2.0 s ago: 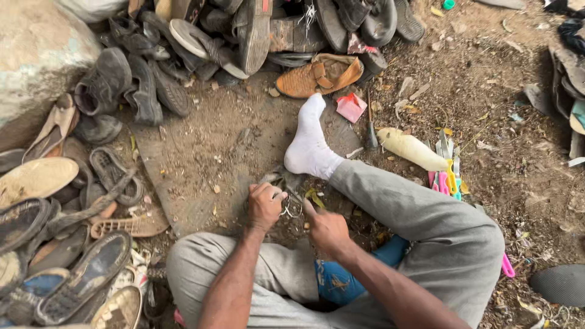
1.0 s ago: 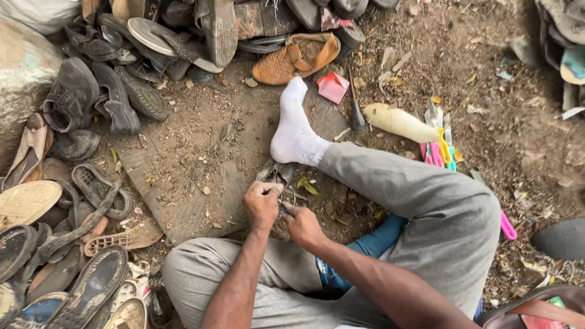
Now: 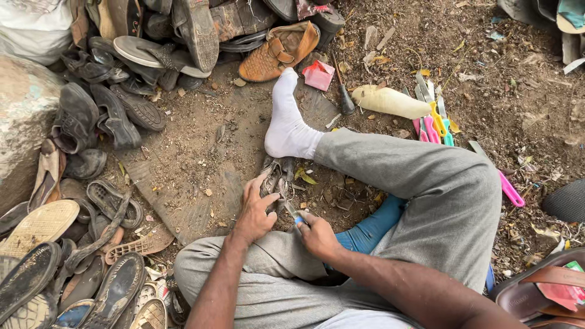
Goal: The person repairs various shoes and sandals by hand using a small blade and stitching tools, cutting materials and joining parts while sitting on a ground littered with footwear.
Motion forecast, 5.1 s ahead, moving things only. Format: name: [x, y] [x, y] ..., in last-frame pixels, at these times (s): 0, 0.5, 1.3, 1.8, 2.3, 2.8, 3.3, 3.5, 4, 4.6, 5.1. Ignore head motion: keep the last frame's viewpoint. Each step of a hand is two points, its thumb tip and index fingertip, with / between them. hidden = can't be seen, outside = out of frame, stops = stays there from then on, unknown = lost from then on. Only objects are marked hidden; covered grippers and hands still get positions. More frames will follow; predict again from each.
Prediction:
blue-handled knife: [295, 216] [295, 217] [316, 221] [316, 225] [313, 213] [318, 211] [329, 211] [311, 190] [295, 183] [285, 199] [287, 183]
worn dark shoe (upper): [277, 181] [274, 180] [290, 178] [297, 181] [304, 182] [304, 182] [308, 182] [285, 176] [265, 179] [260, 171] [261, 167]
left hand: [272, 212]/[277, 196] [278, 217]/[273, 207] [309, 192]/[302, 195] [317, 191]/[310, 194] [310, 177]/[306, 179] [303, 190]/[298, 177] [310, 207]/[302, 193] [302, 195]/[288, 195] [283, 178]/[277, 177] [272, 170]/[267, 170] [269, 163]/[270, 165]
right hand: [298, 220]/[298, 209] [297, 224]/[295, 215] [319, 229]/[318, 220] [317, 235]/[318, 223] [312, 216]/[314, 206] [323, 224]/[325, 211] [328, 218]/[326, 218] [316, 198]/[317, 192] [296, 188]/[298, 186] [285, 203]/[288, 203] [293, 190]/[291, 185]

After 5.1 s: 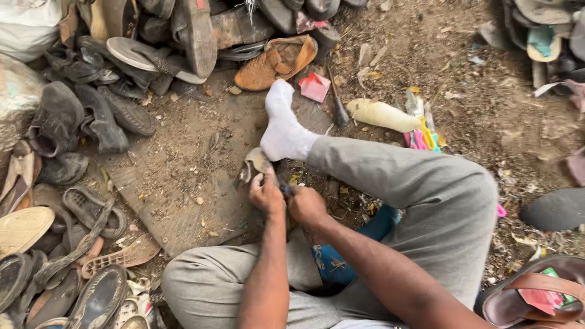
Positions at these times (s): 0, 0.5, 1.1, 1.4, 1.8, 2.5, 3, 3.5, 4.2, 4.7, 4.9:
blue-handled knife: [286, 189] [282, 199] [298, 218] [303, 220] [291, 175] [306, 226] [307, 239] [289, 179] [289, 184] hidden hidden
worn dark shoe (upper): [260, 172] [251, 174] [261, 166] [259, 176] [258, 182] [259, 183] [263, 193] [258, 202] [268, 216] [276, 219] [272, 223]
black insole: hidden hidden hidden hidden hidden hidden hidden [244, 160] [266, 184] stops
left hand: [269, 169]/[269, 171] [254, 175]/[257, 176] [283, 177]/[269, 175] [274, 175]/[263, 180] [272, 177]/[263, 184] [267, 179]/[262, 186] [262, 180]/[266, 180] [250, 194]/[252, 197] [277, 193]/[273, 202] [276, 218]/[271, 227] [280, 226]/[272, 239]
right hand: [293, 197]/[291, 191] [289, 210]/[288, 203] [300, 223]/[299, 217] [303, 224]/[303, 220] [298, 182]/[299, 175] [308, 230]/[312, 231] [308, 248]/[313, 249] [293, 193]/[292, 185] [297, 197]/[294, 187] [301, 217]/[289, 203] [308, 224]/[299, 213]

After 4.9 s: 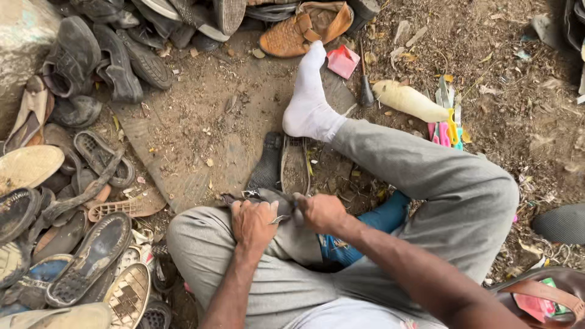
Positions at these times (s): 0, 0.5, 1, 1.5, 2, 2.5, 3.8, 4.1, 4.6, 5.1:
blue-handled knife: hidden hidden [325, 176] [323, 174] [333, 175] [329, 161] [352, 66] [349, 12] [265, 200] [326, 177]
worn dark shoe (upper): [270, 203] [265, 226] [243, 191] [251, 194] [412, 14] hidden hidden hidden hidden hidden
black insole: [267, 164] [267, 164] [267, 164] [267, 164] [267, 164] [253, 161] [492, 56] stops
tan woven shoe: [306, 30] [306, 30] [306, 30] [306, 30] [306, 30] [306, 30] [306, 30] [293, 41] [235, 164] [246, 169]
left hand: [278, 207]/[268, 219] [286, 231]/[280, 240] [267, 178]/[261, 173] [264, 182]/[254, 173] [340, 111]/[345, 91] [263, 199]/[261, 194] [233, 164]/[227, 162] [237, 156]/[235, 157] [229, 154]/[220, 151] [266, 196]/[252, 185]
right hand: [305, 209]/[297, 197] [314, 221]/[310, 219] [337, 188]/[337, 175] [333, 185]/[331, 173] [337, 179]/[334, 169] [330, 169]/[330, 168] [339, 85]/[343, 99] [322, 30]/[330, 33] [254, 223]/[259, 220] [328, 184]/[324, 196]

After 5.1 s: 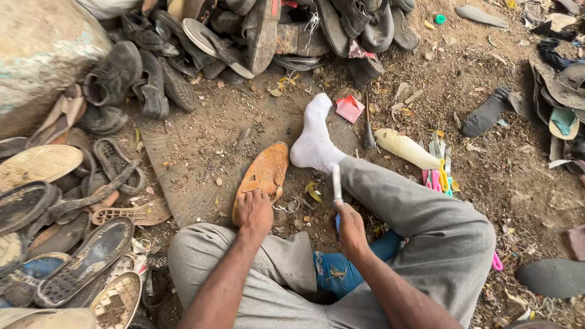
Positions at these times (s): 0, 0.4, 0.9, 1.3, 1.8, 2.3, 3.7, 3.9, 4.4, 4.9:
blue-handled knife: [337, 196] [324, 197] [323, 197] [313, 198] [282, 185] [287, 181] [316, 224] [320, 228] [320, 228] [328, 224]
tan woven shoe: [261, 181] [273, 172] [275, 168] [274, 175] [274, 168] [277, 163] [297, 171] [300, 174] [311, 169] [312, 168]
left hand: [276, 210]/[264, 198] [272, 191]/[272, 196] [277, 186]/[275, 183] [282, 193]/[278, 193] [280, 193]/[279, 196] [278, 190]/[277, 186] [298, 194]/[302, 194] [295, 195]/[301, 195] [316, 212]/[318, 204] [333, 191]/[330, 191]
right hand: [339, 203]/[333, 214] [330, 210]/[322, 220] [327, 214]/[320, 226] [321, 210]/[323, 205] [298, 199]/[295, 190] [295, 190]/[296, 195] [312, 228]/[314, 233] [316, 236]/[320, 238] [318, 234]/[320, 237] [329, 232]/[332, 234]

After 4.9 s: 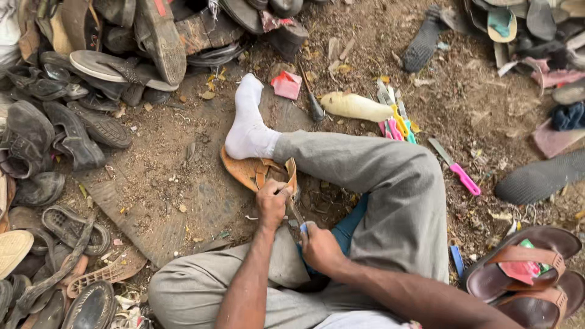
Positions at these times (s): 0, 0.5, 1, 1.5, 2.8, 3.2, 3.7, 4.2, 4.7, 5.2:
blue-handled knife: [299, 219] [293, 206] [294, 196] [271, 189] [297, 207] [281, 209] [281, 217] [295, 210] [262, 189] [266, 201]
tan woven shoe: [261, 172] [260, 171] [258, 186] [251, 184] [258, 173] [251, 173] [250, 178] [242, 194] [239, 201] [236, 204]
left hand: [291, 186]/[288, 186] [277, 178]/[279, 180] [270, 229]/[271, 227] [269, 240]/[275, 239] [286, 188]/[278, 190] [275, 182]/[276, 181] [266, 176]/[267, 173] [270, 198]/[266, 199] [252, 180]/[249, 192] [240, 182]/[243, 190]
right hand: [301, 228]/[306, 228] [294, 217]/[298, 219] [299, 212]/[305, 204] [273, 203]/[284, 201] [300, 211]/[304, 214] [281, 222]/[287, 224] [282, 227]/[286, 228] [294, 213]/[295, 211] [265, 191]/[267, 191] [270, 203]/[276, 210]

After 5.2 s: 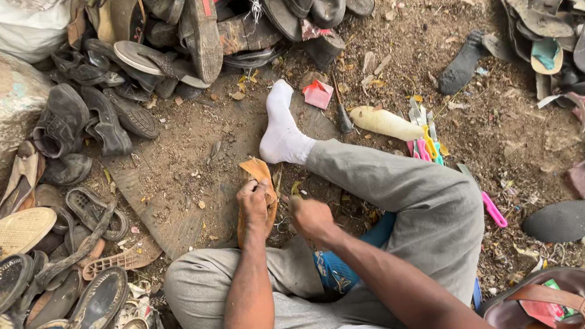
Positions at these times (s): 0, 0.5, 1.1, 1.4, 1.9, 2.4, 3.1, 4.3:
blue-handled knife: [287, 200] [291, 215] [290, 190] [302, 207] [301, 225] [299, 218] [306, 228] [313, 202]
tan woven shoe: [258, 199] [263, 195] [268, 189] [268, 186] [271, 186] [258, 192] [260, 194] [246, 185]
left hand: [264, 178]/[266, 187] [263, 176]/[263, 179] [276, 174]/[270, 178] [273, 175]/[271, 178] [271, 175]/[272, 176] [252, 175]/[255, 180] [257, 176]/[260, 181] [290, 196]/[284, 192]
right hand: [291, 202]/[295, 210] [297, 223]/[300, 224] [290, 191]/[291, 192] [309, 217]/[308, 215] [307, 233]/[310, 232] [306, 224]/[305, 221] [313, 237]/[316, 238] [324, 217]/[323, 207]

